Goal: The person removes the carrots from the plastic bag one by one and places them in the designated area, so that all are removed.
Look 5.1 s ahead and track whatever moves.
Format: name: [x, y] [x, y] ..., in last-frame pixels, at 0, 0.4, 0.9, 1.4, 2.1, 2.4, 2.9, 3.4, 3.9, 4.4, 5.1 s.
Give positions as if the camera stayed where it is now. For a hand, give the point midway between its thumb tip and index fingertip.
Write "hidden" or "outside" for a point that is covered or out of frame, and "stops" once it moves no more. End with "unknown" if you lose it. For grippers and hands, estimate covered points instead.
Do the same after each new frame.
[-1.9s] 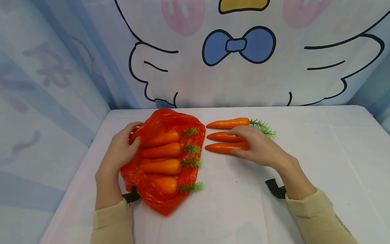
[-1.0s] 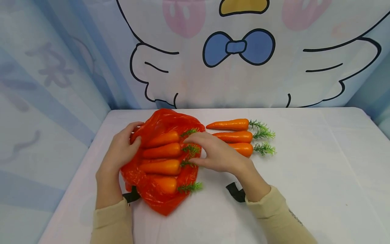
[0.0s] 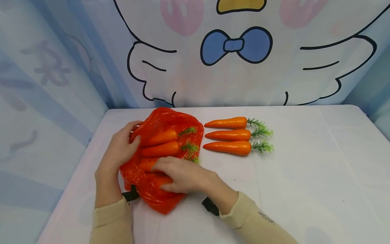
orange carrot with green leaves: [161, 182] [161, 185] [161, 185] [162, 180] [166, 171] [170, 164] [181, 151] [201, 148] [220, 150] [227, 156] [228, 164]
right hand: [157, 179] [157, 185] [159, 186] [163, 182] [171, 171] [176, 165] [189, 152] [208, 150] [226, 153] [233, 158] [234, 165]

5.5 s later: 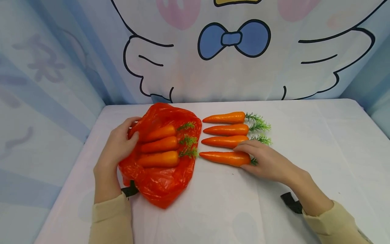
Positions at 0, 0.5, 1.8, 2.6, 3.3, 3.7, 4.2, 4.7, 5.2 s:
right hand: [238, 159] [241, 159] [235, 150] [198, 148] [166, 151] [161, 154] [163, 161] [163, 162] [167, 157]

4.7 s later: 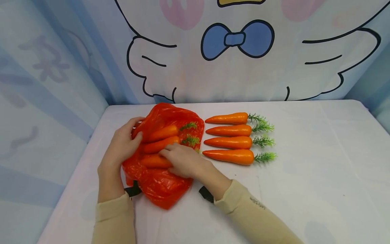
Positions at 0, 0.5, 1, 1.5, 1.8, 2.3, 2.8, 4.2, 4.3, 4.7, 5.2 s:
light orange carrot with green leaves: [162, 161] [163, 157] [165, 154] [171, 146] [177, 144] [193, 135] [225, 125] [284, 114] [287, 115] [292, 118] [295, 127]
right hand: [165, 162] [169, 157] [173, 153] [181, 146] [187, 143] [202, 137] [233, 127] [289, 115] [291, 116] [298, 119] [300, 126]

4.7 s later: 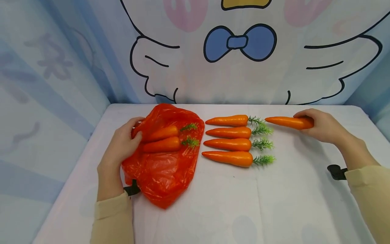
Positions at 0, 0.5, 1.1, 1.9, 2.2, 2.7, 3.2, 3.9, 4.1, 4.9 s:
light orange carrot with green leaves: [292, 122] [295, 132] [291, 129] [285, 126] stops
right hand: [298, 123] [300, 130] [297, 128] [293, 126] [294, 127] [295, 126] [284, 117] [238, 110] [222, 111] [179, 127]

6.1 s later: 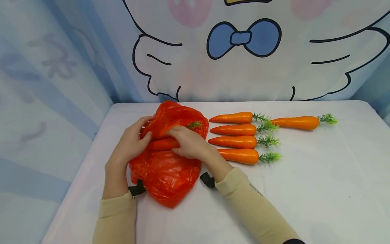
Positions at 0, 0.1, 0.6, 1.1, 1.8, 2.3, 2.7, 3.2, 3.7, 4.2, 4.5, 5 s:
dark orange carrot with green leaves: [166, 144] [167, 144] [167, 146] [168, 146] [173, 138] [180, 134] [190, 128] [216, 119] [254, 121] [278, 125] [290, 128] [300, 136]
right hand: [168, 142] [169, 143] [173, 145] [173, 145] [182, 138] [191, 134] [200, 128] [224, 120] [261, 123] [284, 126] [295, 129] [305, 137]

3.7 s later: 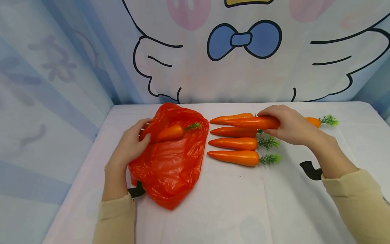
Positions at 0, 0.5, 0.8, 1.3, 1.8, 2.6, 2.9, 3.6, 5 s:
dark orange carrot with green leaves: [255, 123] [279, 126] [291, 129] [301, 137] [304, 142] [305, 142] [304, 139] [303, 137] [308, 138]
right hand: [262, 124] [284, 127] [296, 130] [306, 139] [309, 142] [315, 144] [315, 141] [314, 137] [245, 117]

